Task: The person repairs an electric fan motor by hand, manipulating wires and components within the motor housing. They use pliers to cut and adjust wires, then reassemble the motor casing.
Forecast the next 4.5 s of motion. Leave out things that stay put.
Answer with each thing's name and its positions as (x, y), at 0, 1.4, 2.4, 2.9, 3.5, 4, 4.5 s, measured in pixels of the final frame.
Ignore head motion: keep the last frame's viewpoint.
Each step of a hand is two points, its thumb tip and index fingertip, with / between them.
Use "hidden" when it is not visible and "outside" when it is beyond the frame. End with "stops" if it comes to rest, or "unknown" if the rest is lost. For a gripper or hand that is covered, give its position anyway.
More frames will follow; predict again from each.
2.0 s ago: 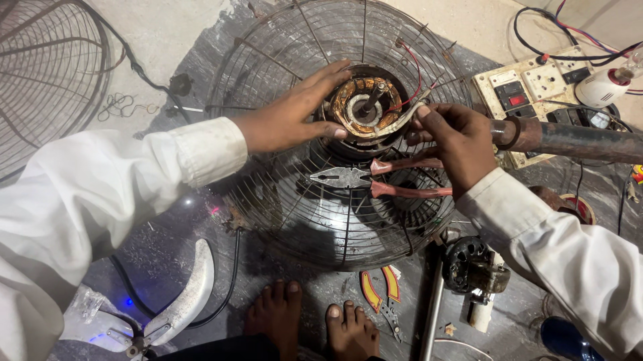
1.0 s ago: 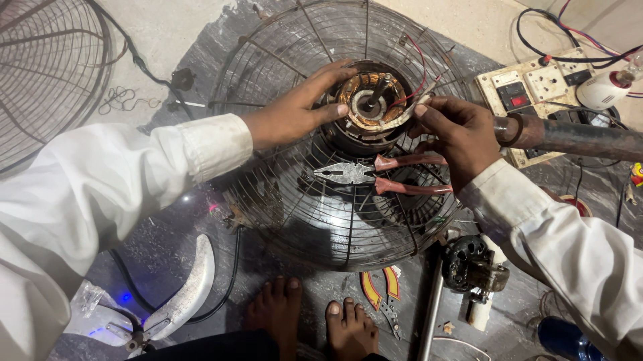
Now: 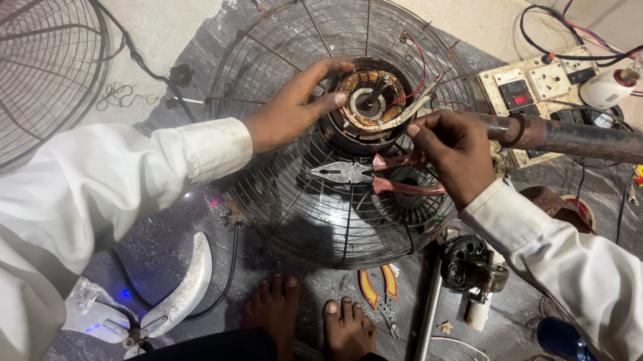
black motor end cover with gearbox: (471, 268) (471, 268) (469, 263) (472, 260) (510, 119) (436, 120) (411, 69)
left hand: (290, 295)/(288, 283) (402, 66)/(395, 74) (369, 124)/(382, 73) (371, 112)/(375, 54) (430, 169)/(474, 22) (392, 197)/(454, 41) (411, 149)/outside
right hand: (411, 130)/(410, 134) (433, 81)/(437, 85) (454, 269)/(466, 239) (480, 273)/(480, 232) (501, 167)/(508, 83) (450, 109)/(443, 123) (464, 66)/(441, 78)

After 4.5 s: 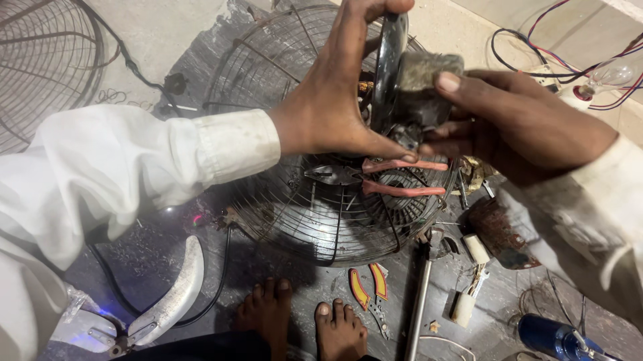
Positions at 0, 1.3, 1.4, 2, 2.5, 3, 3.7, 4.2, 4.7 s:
black motor end cover with gearbox: (407, 85) (381, 91) (379, 89) (360, 57) (359, 51) (370, 48) (376, 60) (377, 67) (374, 69)
red and black motor lead wires: hidden hidden hidden (392, 108) (402, 104) (390, 116) (393, 118) (387, 128) (422, 103)
left hand: (404, 158)/(385, 1) (384, 117)/(386, 36) (387, 112)/(388, 37) (356, 71)/(343, 16) (371, 73)/(344, 12) (383, 52)/(346, 13) (389, 63)/(353, 21) (392, 80)/(354, 29) (389, 73)/(346, 30)
right hand: (451, 85)/(430, 95) (389, 108)/(398, 41) (392, 103)/(399, 44) (397, 86)/(393, 79) (412, 103)/(403, 99) (397, 105)/(387, 98) (398, 111)/(390, 92) (390, 122)/(382, 104) (434, 98)/(425, 121)

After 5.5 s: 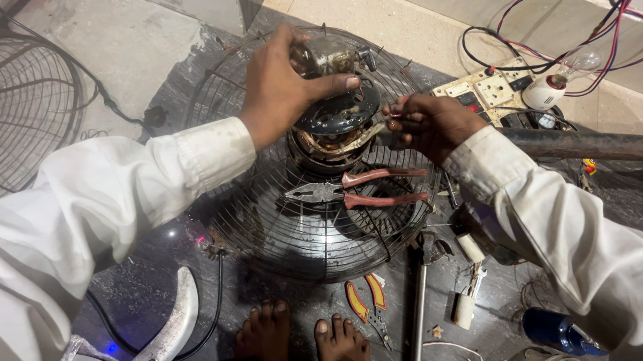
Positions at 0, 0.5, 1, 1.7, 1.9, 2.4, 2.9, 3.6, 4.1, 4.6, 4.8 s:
black motor end cover with gearbox: (338, 88) (336, 88) (332, 85) (327, 76) (330, 77) (332, 78) (328, 81) (331, 77) stops
red and black motor lead wires: (392, 114) (401, 104) (399, 110) (402, 86) (407, 85) (376, 102) (364, 112) (357, 107) (353, 127) (363, 115) (354, 108)
left hand: (356, 88)/(309, 48) (355, 88)/(308, 47) (351, 83)/(307, 42) (341, 66)/(297, 41) (347, 71)/(297, 40) (346, 66)/(301, 52) (342, 65)/(298, 58) (337, 60)/(297, 57) (338, 57)/(298, 52) (336, 60)/(301, 56) (327, 52)/(295, 53)
right hand: (404, 107)/(410, 108) (408, 77)/(417, 91) (413, 92)/(406, 91) (404, 100)/(384, 84) (398, 96)/(388, 96) (375, 117)/(370, 100) (375, 126)/(362, 115) (362, 108)/(355, 114) (365, 127)/(355, 125) (375, 109)/(365, 106) (366, 112)/(361, 95)

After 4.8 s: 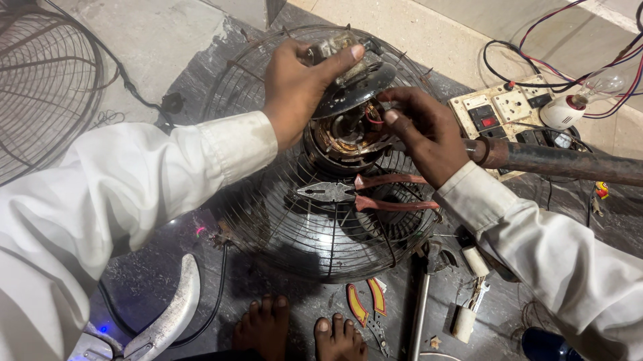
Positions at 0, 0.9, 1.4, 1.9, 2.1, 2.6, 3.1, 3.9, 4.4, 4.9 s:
black motor end cover with gearbox: (352, 78) (346, 76) (362, 83) (363, 87) (362, 90) (360, 88) (358, 88) stops
red and black motor lead wires: (376, 113) (378, 99) (390, 86) (395, 89) (397, 88) (391, 91) (386, 90) (391, 74) (395, 73) (388, 93)
left hand: (356, 55)/(321, 54) (347, 45)/(339, 73) (364, 47)/(373, 61) (369, 52)/(372, 72) (369, 56)/(370, 75) (367, 55)/(370, 74) (360, 54)/(365, 78) stops
right hand: (388, 118)/(383, 101) (379, 107)/(374, 99) (391, 87)/(390, 78) (395, 90)/(396, 80) (395, 88)/(394, 88) (395, 89)/(396, 91) (388, 85)/(405, 81) (387, 75)/(389, 75) (393, 77)/(390, 80) (392, 89)/(388, 76)

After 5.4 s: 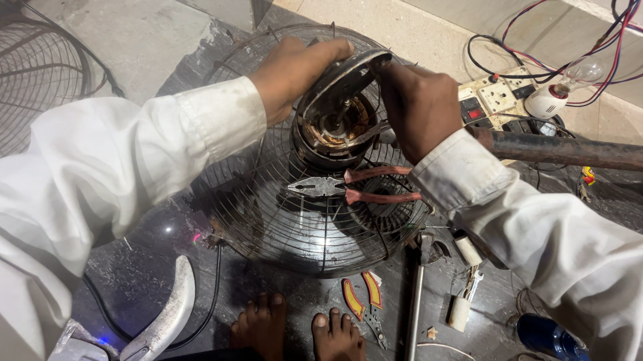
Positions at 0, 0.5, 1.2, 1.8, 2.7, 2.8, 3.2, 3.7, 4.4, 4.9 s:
black motor end cover with gearbox: (342, 82) (344, 85) (358, 94) (361, 89) (353, 94) stops
left hand: (346, 55)/(349, 76) (346, 55)/(345, 80) (364, 62)/(357, 86) (363, 60)/(359, 84) (358, 60)/(357, 86) stops
right hand: (380, 75)/(376, 72) (377, 82)/(375, 63) (360, 295)/(345, 291) (359, 319)/(341, 311) (386, 123)/(381, 99) (373, 114)/(378, 96) (374, 105)/(385, 89) (375, 119)/(383, 105) (388, 107)/(391, 108) (388, 92)/(385, 93)

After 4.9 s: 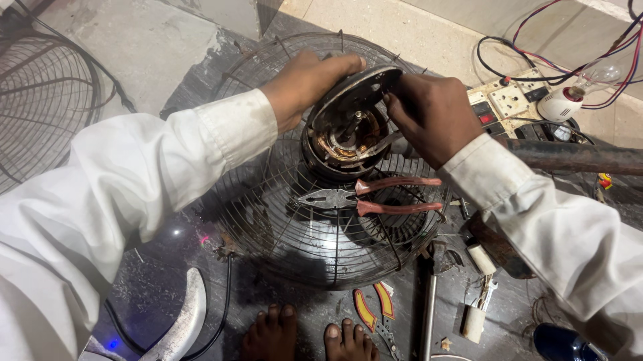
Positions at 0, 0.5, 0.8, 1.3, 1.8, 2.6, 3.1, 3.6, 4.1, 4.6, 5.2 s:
red and black motor lead wires: (386, 98) (405, 112) (404, 108) (398, 110) (393, 104) (390, 104) (396, 84) (385, 77) (383, 71) (392, 84) (397, 93)
left hand: (359, 65)/(358, 90) (363, 65)/(343, 89) (365, 64)/(339, 85) (364, 62)/(355, 85) (368, 63)/(347, 89) (370, 64)/(334, 76) (374, 58)/(333, 64) (374, 65)/(338, 59) (372, 68)/(340, 59) (377, 80)/(349, 61) (376, 91)/(356, 54)
right hand: (392, 95)/(389, 96) (440, 94)/(445, 89) (433, 111)/(422, 120) (417, 105)/(417, 107) (406, 90)/(401, 92) (406, 96)/(397, 101) (395, 96)/(415, 83) (394, 122)/(381, 86) (377, 87)/(385, 88) (395, 77)/(395, 85) (399, 82)/(400, 90)

